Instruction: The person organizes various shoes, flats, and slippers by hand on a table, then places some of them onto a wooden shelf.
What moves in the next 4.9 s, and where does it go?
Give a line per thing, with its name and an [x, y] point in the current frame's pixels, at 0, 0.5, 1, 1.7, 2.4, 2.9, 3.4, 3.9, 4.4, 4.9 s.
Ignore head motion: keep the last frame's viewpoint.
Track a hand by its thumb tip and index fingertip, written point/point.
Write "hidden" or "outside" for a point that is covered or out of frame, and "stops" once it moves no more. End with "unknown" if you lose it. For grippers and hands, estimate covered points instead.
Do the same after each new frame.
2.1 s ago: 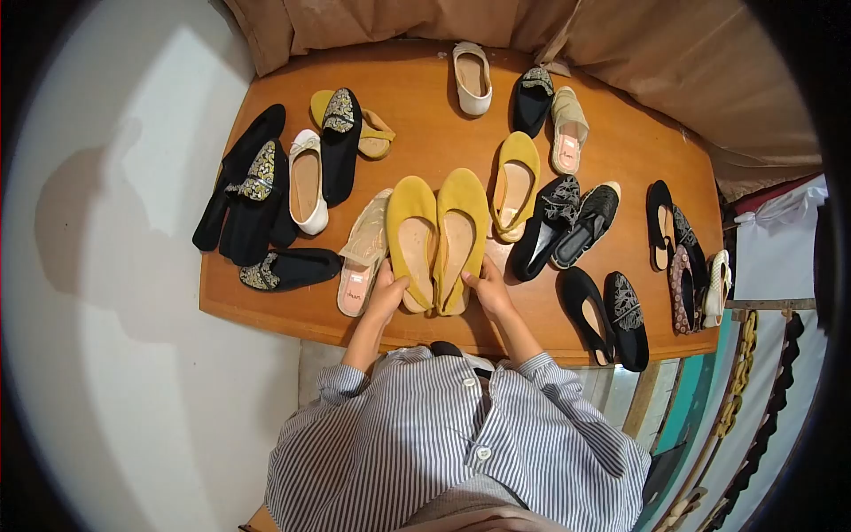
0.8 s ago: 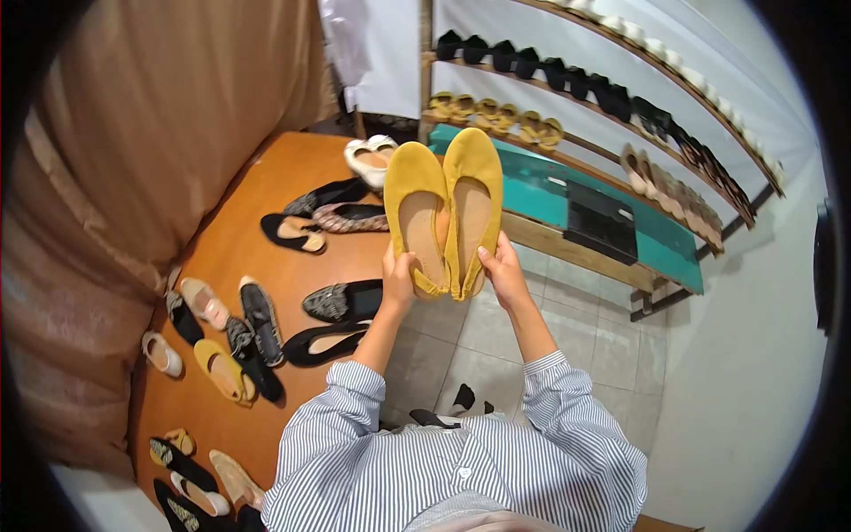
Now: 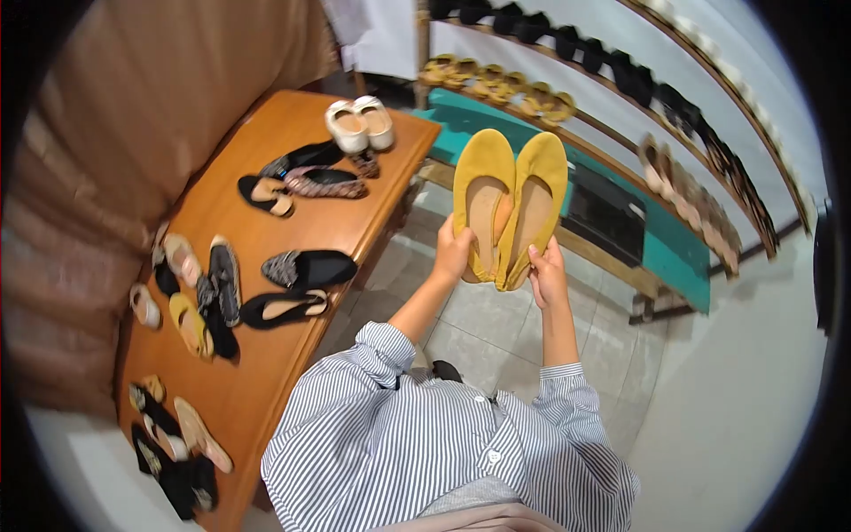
yellow slingback flat: [483, 203] [255, 252] [191, 341] [181, 348] [238, 176] [548, 134] [589, 126] [578, 139] [580, 138] [583, 124]
yellow slingback flat: [535, 209] [286, 225] [218, 286] [216, 295] stops
yellow slingback flat: [190, 326] [190, 326] [188, 326] [185, 326] [272, 159] [579, 149] [613, 138] [598, 142] [596, 145] [611, 111]
left hand: [471, 231]/[475, 212] [260, 276]/[256, 261] [199, 361]/[191, 353] [184, 361]/[182, 354] [238, 199]/[238, 185] [543, 142]/[543, 132] [589, 128]/[588, 126] [576, 127]/[570, 125] [576, 127]/[570, 120] [577, 117]/[572, 100]
right hand: [529, 245]/[530, 224] [300, 250]/[295, 233] [231, 301]/[228, 290] [187, 326]/[194, 309] [282, 157]/[285, 153] [581, 153]/[585, 152] [613, 145]/[616, 142] [606, 138]/[609, 138] [604, 142]/[607, 139] [597, 113]/[610, 109]

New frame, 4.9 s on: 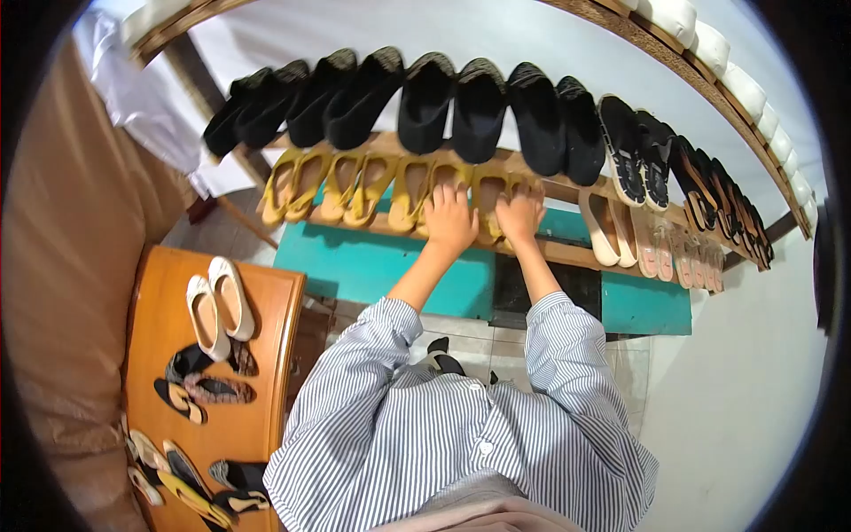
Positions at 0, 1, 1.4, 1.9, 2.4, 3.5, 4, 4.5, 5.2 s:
yellow slingback flat: [194, 499] [191, 496] [194, 492] [195, 492] [193, 492] [250, 398] [507, 340] [597, 246] [571, 237]
yellow slingback flat: outside outside outside outside [168, 523] [210, 420] [454, 345] [570, 237] [554, 227]
left hand: [473, 216]/[460, 189] [198, 528]/[184, 528] outside outside [184, 530]/outside [245, 453]/[241, 435] [440, 390]/[445, 357] [561, 258]/[561, 240] [545, 235]/[538, 224]
right hand: [505, 195]/[526, 177] [193, 507]/[179, 489] [198, 506]/[180, 486] [199, 505]/[181, 486] [197, 506]/[179, 488] [254, 426]/[261, 397] [504, 360]/[529, 338] [601, 252]/[615, 239] [584, 227]/[592, 216]

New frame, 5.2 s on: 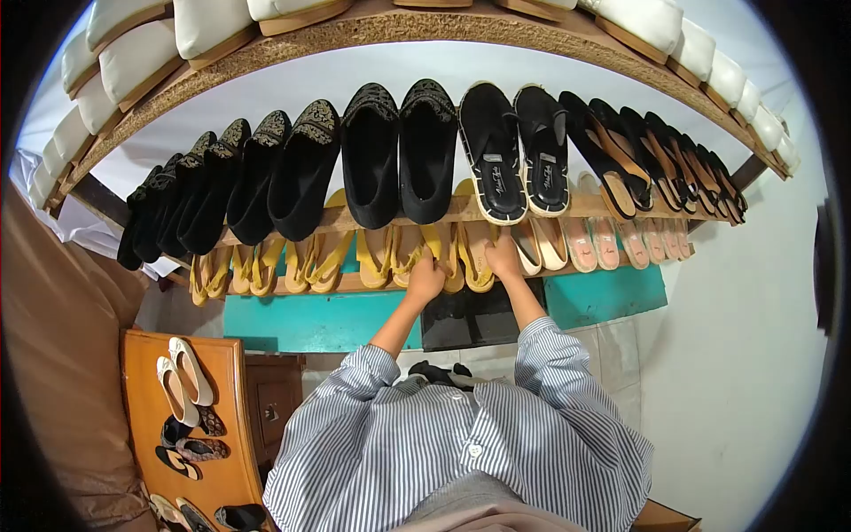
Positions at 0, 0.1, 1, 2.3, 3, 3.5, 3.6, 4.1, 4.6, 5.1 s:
yellow slingback flat: [477, 253] [475, 253] [476, 260] [477, 258] [480, 253] [494, 250] [495, 250] [496, 243] [498, 251] [498, 251]
yellow slingback flat: [444, 254] [444, 254] [451, 259] [444, 257] [444, 262] [457, 254] [457, 254] [456, 240] [460, 251] [460, 251]
cream mule: [552, 243] [552, 243] [563, 238] [560, 241] [560, 241] [560, 241] [560, 241] [560, 235] stops
left hand: [439, 263]/[433, 250] [438, 262]/[431, 252] [443, 245]/[428, 221] [423, 231]/[412, 221] [392, 237]/[384, 238] [390, 236]/[384, 239] [393, 236]/[385, 239] [505, 256]/[495, 245] [545, 275]/[553, 252] [545, 273]/[549, 250]
right hand: [487, 240]/[497, 224] [487, 238]/[497, 224] [528, 232]/[538, 226] [472, 227]/[477, 209] [449, 235]/[451, 235] [450, 228]/[453, 224] [454, 226]/[457, 221] [546, 239]/[552, 226] [557, 249]/[562, 244] [552, 254]/[552, 250]

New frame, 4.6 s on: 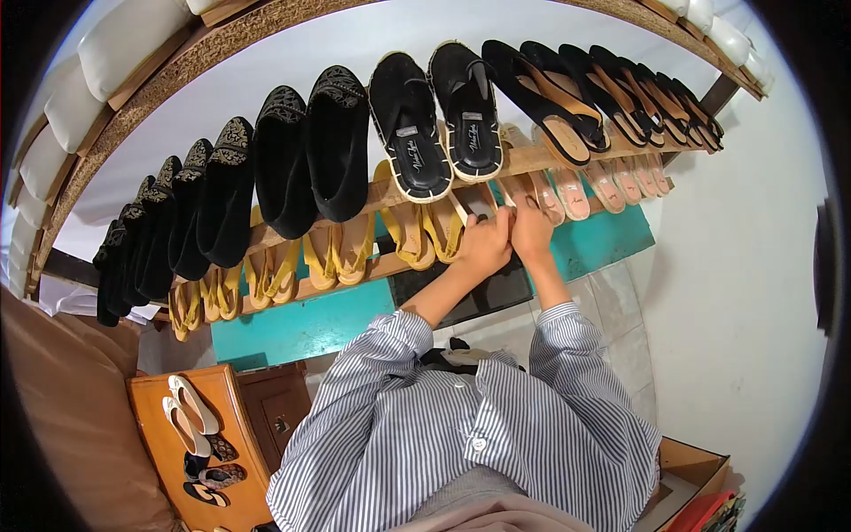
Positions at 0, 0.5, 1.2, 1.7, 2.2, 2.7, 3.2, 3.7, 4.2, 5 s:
yellow slingback flat: [444, 229] [444, 229] [443, 221] [428, 212] [428, 212] hidden hidden hidden hidden hidden
yellow slingback flat: [407, 233] [407, 233] [404, 232] [396, 213] [396, 213] hidden hidden hidden hidden hidden
black loafer with silver embroidery: outside outside outside outside outside outside [238, 515] stops
black loafer with silver embroidery: [195, 464] [195, 464] [195, 464] [195, 464] [195, 464] [195, 464] [190, 471] [163, 493] outside outside
cream mule: [517, 196] [514, 192] [512, 200] [496, 203] [496, 203] hidden hidden hidden hidden hidden
left hand: [503, 241]/[506, 215] [504, 238]/[504, 213] [450, 228]/[429, 211] [372, 270]/[347, 251] [247, 523]/[230, 527] outside outside outside outside outside
right hand: [513, 210]/[517, 203] [510, 216]/[510, 212] [485, 204]/[486, 195] [376, 257]/[370, 243] [243, 515]/[229, 511] outside [195, 482]/[192, 479] [188, 515]/[184, 511] outside outside

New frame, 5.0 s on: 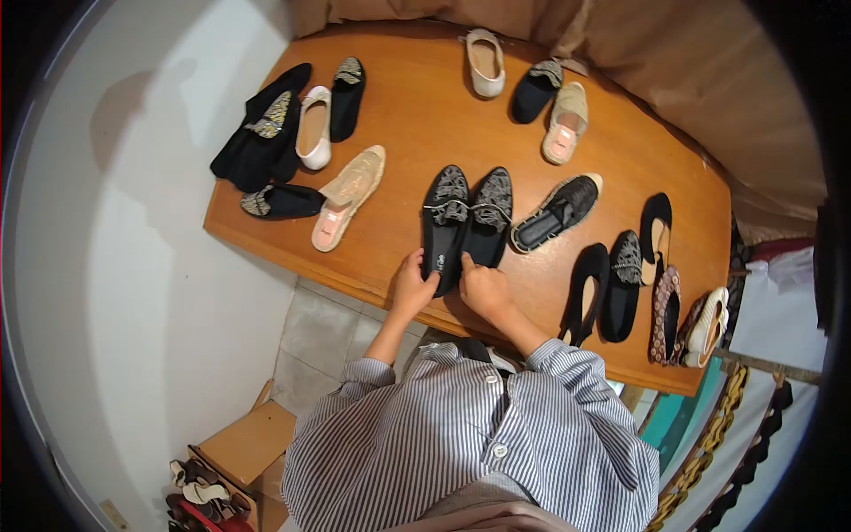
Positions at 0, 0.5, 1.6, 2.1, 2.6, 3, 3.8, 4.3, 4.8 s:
black loafer with silver embroidery: [443, 229] [316, 191] stops
black loafer with silver embroidery: [488, 222] [486, 225] [456, 200] stops
black loafer with gold embroidery: [282, 202] [282, 202] [336, 110] [365, 103] stops
black loafer with gold embroidery: [346, 98] [346, 98] [386, 94] [408, 94] [376, 84] stops
black loafer with gold embroidery: [262, 137] [262, 137] [262, 137] [262, 137] [270, 135] [408, 105] [465, 144] stops
black loafer with gold embroidery: hidden hidden [239, 157] [239, 157] [239, 157] [239, 157] [240, 149] [268, 156] [252, 156]
plain black flat: [279, 90] [279, 90] [279, 90] [279, 90] [277, 95] [273, 129] [392, 117] [393, 129] [391, 121]
left hand: [430, 271]/[419, 250] [314, 217]/[304, 209] [349, 160]/[345, 151] [338, 120]/[348, 115] [255, 127]/[247, 115] [254, 157]/[248, 159] [252, 165]/[246, 159] [294, 145]/[279, 148] [259, 173]/[254, 163]
right hand: [466, 278]/[467, 255] [477, 251]/[478, 240] [394, 136]/[394, 125] [416, 136]/[420, 124] [280, 133]/[278, 120] [424, 90]/[424, 78] [386, 123]/[402, 102] [389, 136]/[406, 114] [387, 130]/[402, 99]

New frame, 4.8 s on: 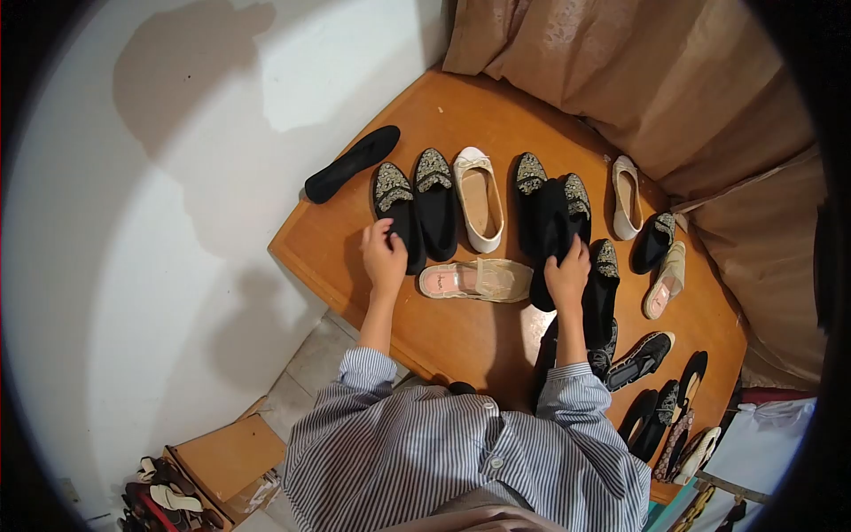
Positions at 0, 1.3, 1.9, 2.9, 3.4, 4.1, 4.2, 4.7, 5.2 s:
black loafer with gold embroidery: [577, 210] [577, 210] [577, 210] [577, 210] [577, 210] [591, 206] [597, 192] [539, 189] [522, 208]
black loafer with gold embroidery: [396, 215] [365, 222] [379, 171] [358, 238] [372, 228] [378, 183] [422, 173] [484, 171] [468, 200]
black loafer with gold embroidery: [435, 203] [409, 223] [449, 168] [408, 230] [419, 230] stops
plain black flat: [552, 242] [559, 253] [559, 253] [559, 253] [567, 262] [562, 346] stops
left hand: [391, 236]/[389, 221] [359, 262]/[356, 239] [373, 226]/[364, 193] [346, 249]/[353, 236] [405, 254]/[383, 234] [389, 230]/[386, 209] [428, 227]/[426, 206] [489, 236]/[495, 203] [482, 257]/[480, 218]
right hand: [556, 258]/[581, 234] [423, 247]/[438, 231] [457, 218]/[473, 195] [402, 249]/[407, 235] [553, 310]/[563, 297] [583, 249]/[591, 248] [574, 238]/[581, 238] [504, 249]/[510, 252] [493, 264]/[500, 257]

